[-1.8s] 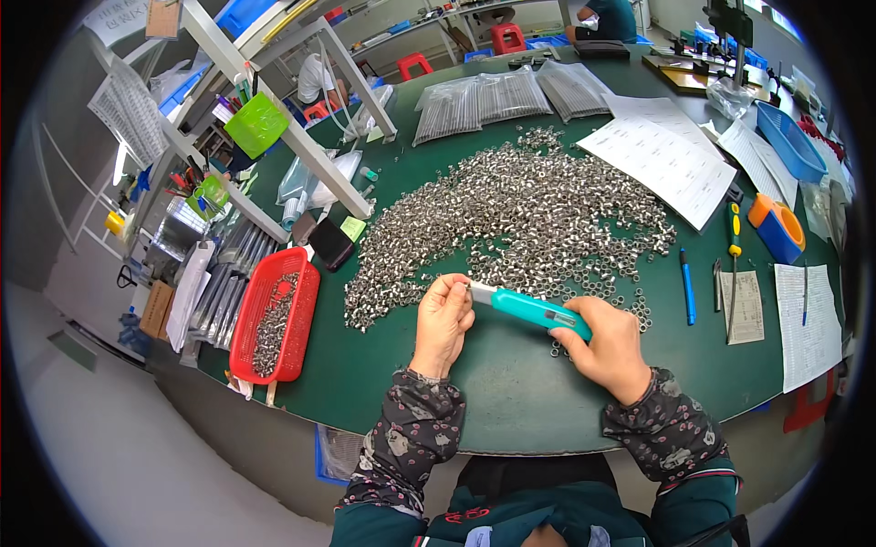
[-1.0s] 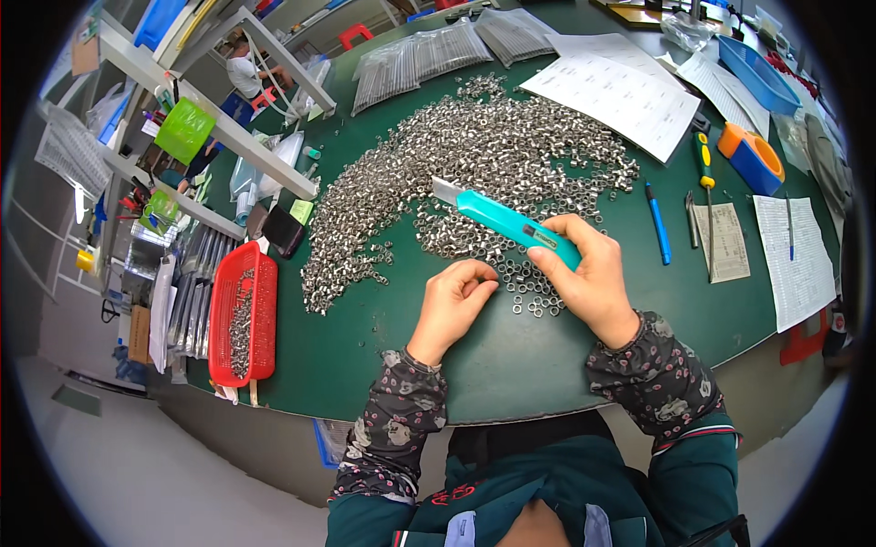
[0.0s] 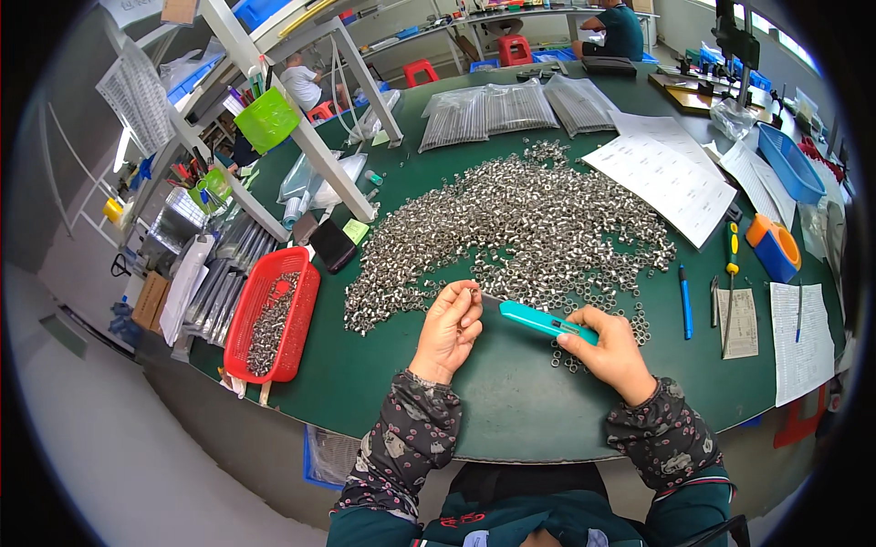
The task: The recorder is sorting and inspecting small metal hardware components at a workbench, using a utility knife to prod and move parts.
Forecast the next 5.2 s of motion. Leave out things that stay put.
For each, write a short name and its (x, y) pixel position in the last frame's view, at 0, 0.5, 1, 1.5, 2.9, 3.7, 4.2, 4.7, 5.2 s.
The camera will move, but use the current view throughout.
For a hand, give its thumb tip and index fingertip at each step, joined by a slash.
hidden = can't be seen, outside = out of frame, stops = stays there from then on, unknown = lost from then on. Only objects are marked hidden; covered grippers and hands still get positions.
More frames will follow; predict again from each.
teal utility knife: (539, 320) (537, 320) (545, 311) (540, 318) (543, 315) (538, 320) (534, 318) (537, 321) (550, 301)
right hand: (561, 341)/(570, 329) (562, 339)/(574, 321) (568, 334)/(579, 319) (562, 340)/(571, 327) (564, 336)/(573, 324) (561, 341)/(569, 331) (561, 339)/(573, 323) (561, 343)/(569, 335) (571, 328)/(584, 313)

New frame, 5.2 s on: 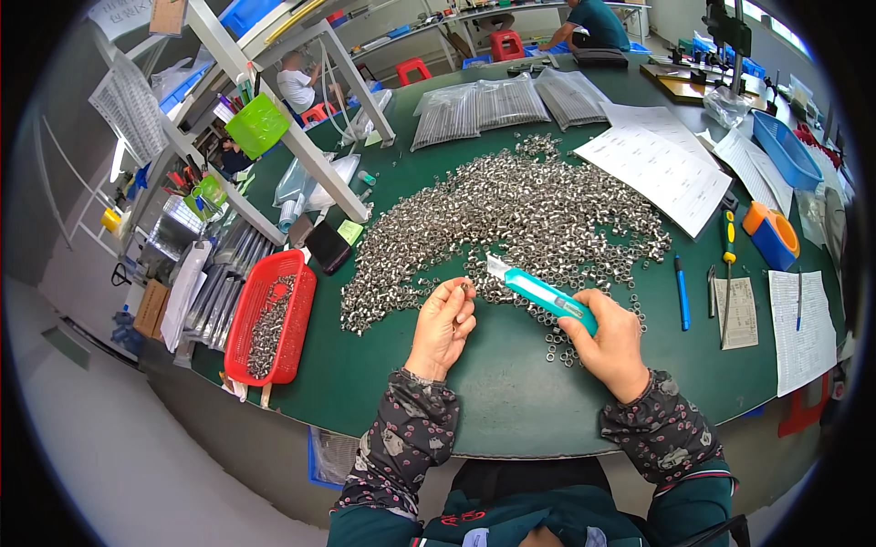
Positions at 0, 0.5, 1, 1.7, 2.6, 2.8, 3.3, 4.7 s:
teal utility knife: (543, 295) (535, 309) (535, 313) (553, 283) (552, 284) (545, 300) (535, 315) (538, 307)
left hand: (459, 289)/(466, 283) (463, 291)/(465, 278) (471, 294)/(474, 283) (460, 293)/(464, 283) (499, 305)/(499, 303) (476, 295)/(477, 289) (468, 290)/(473, 280) (460, 284)/(471, 282)
right hand: (565, 322)/(578, 306) (557, 331)/(568, 320) (560, 332)/(570, 323) (573, 309)/(583, 298) (571, 312)/(582, 300) (564, 324)/(575, 311) (555, 335)/(565, 323) (559, 329)/(570, 316)

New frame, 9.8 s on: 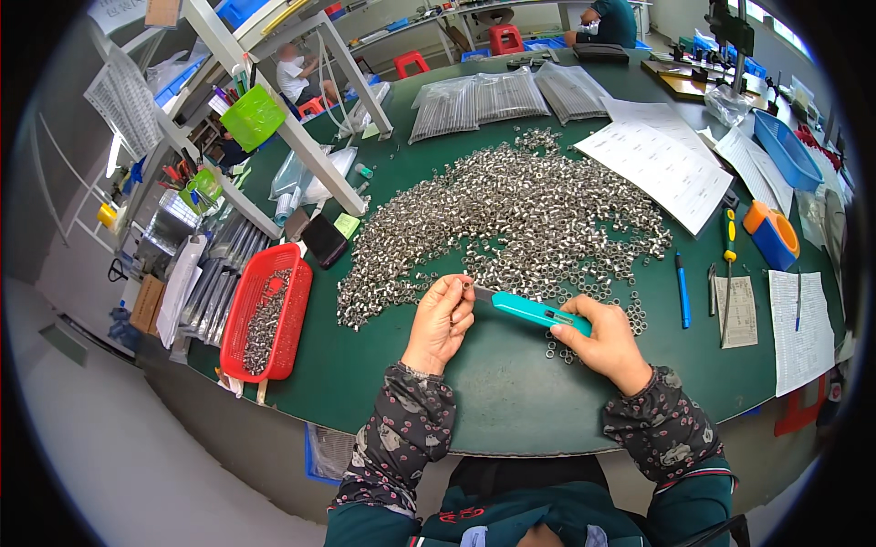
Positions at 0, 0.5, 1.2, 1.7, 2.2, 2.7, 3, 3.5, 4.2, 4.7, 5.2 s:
teal utility knife: (532, 310) (530, 314) (559, 270) (554, 274) (538, 301) (531, 312) stops
left hand: (454, 281)/(466, 282) (458, 282)/(469, 287) (481, 290)/(491, 298) (534, 320)/(531, 313) (458, 284)/(459, 282) (457, 281)/(465, 278) (457, 283)/(468, 283) (459, 280)/(471, 286) (458, 281)/(469, 290) (459, 280)/(467, 293) (458, 277)/(466, 298)
right hand: (555, 332)/(565, 319) (553, 335)/(563, 323) (577, 299)/(587, 291) (572, 303)/(585, 290) (559, 324)/(570, 312) (553, 334)/(562, 322) (553, 335)/(561, 325) (553, 332)/(564, 321) (556, 331)/(567, 318) unknown

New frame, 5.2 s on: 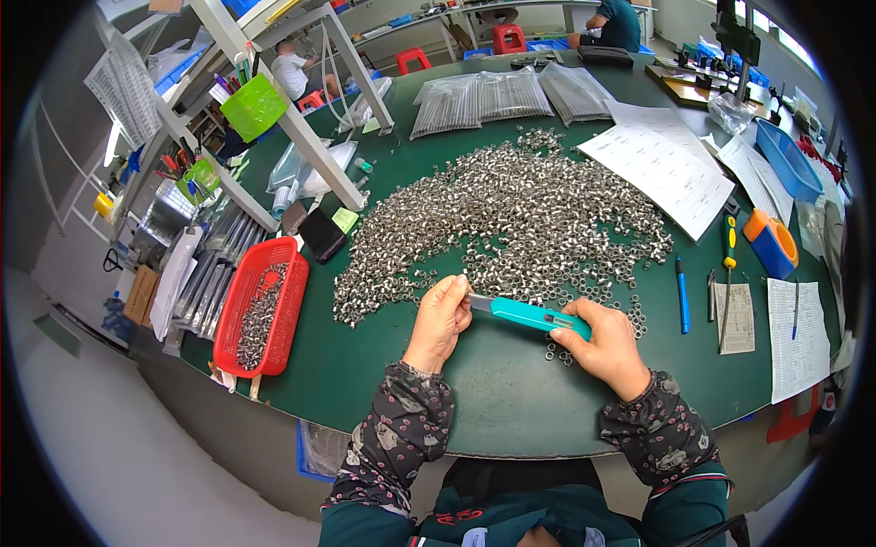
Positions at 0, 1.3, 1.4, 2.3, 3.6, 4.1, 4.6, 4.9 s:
small metal ring: (468, 291) (468, 308) (469, 307) (476, 314) (468, 289) (470, 289) (442, 274) (443, 274)
left hand: (458, 275)/(466, 296) (469, 288)/(465, 311) (470, 291)/(463, 312) (477, 299)/(467, 317) (457, 285)/(466, 283) (460, 285)/(470, 284) (431, 271)/(445, 271) (434, 273)/(444, 271)
right hand: (556, 335)/(568, 321) (559, 339)/(568, 323) (560, 338)/(570, 321) (574, 327)/(584, 308) (560, 329)/(572, 320) (565, 323)/(579, 305) (574, 332)/(571, 315) (570, 334)/(569, 310)

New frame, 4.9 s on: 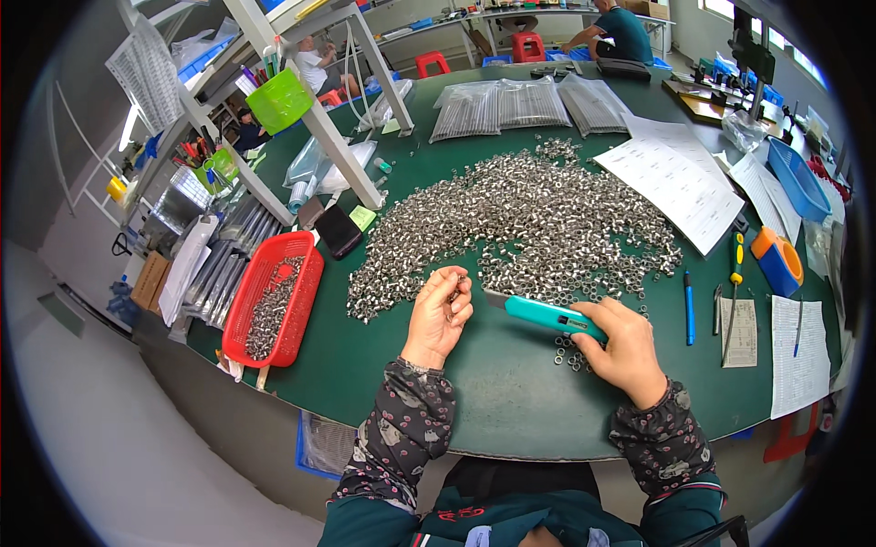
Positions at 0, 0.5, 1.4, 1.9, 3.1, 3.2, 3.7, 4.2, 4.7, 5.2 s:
teal utility knife: (546, 315) (544, 314) (540, 315) (540, 318) (542, 317) (542, 320) (555, 302) (572, 280) (566, 282) (545, 313)
small metal ring: (458, 276) (478, 280) (479, 288) (479, 288) (482, 286) (482, 289) (478, 287) hidden hidden hidden
left hand: (450, 274)/(460, 273) (466, 279)/(479, 273) (471, 283)/(481, 290) (468, 279)/(481, 291) (473, 286)/(480, 281) (474, 288)/(482, 283) (471, 288)/(481, 285) (532, 314)/(530, 311) (527, 310)/(524, 305) (468, 283)/(474, 277)
right hand: (579, 340)/(579, 316) (570, 339)/(582, 323) (571, 335)/(582, 317) (567, 339)/(573, 323) (567, 338)/(573, 327) (568, 340)/(573, 329) (579, 328)/(591, 309) (590, 312)/(598, 302) (583, 316)/(595, 303) (567, 337)/(577, 324)

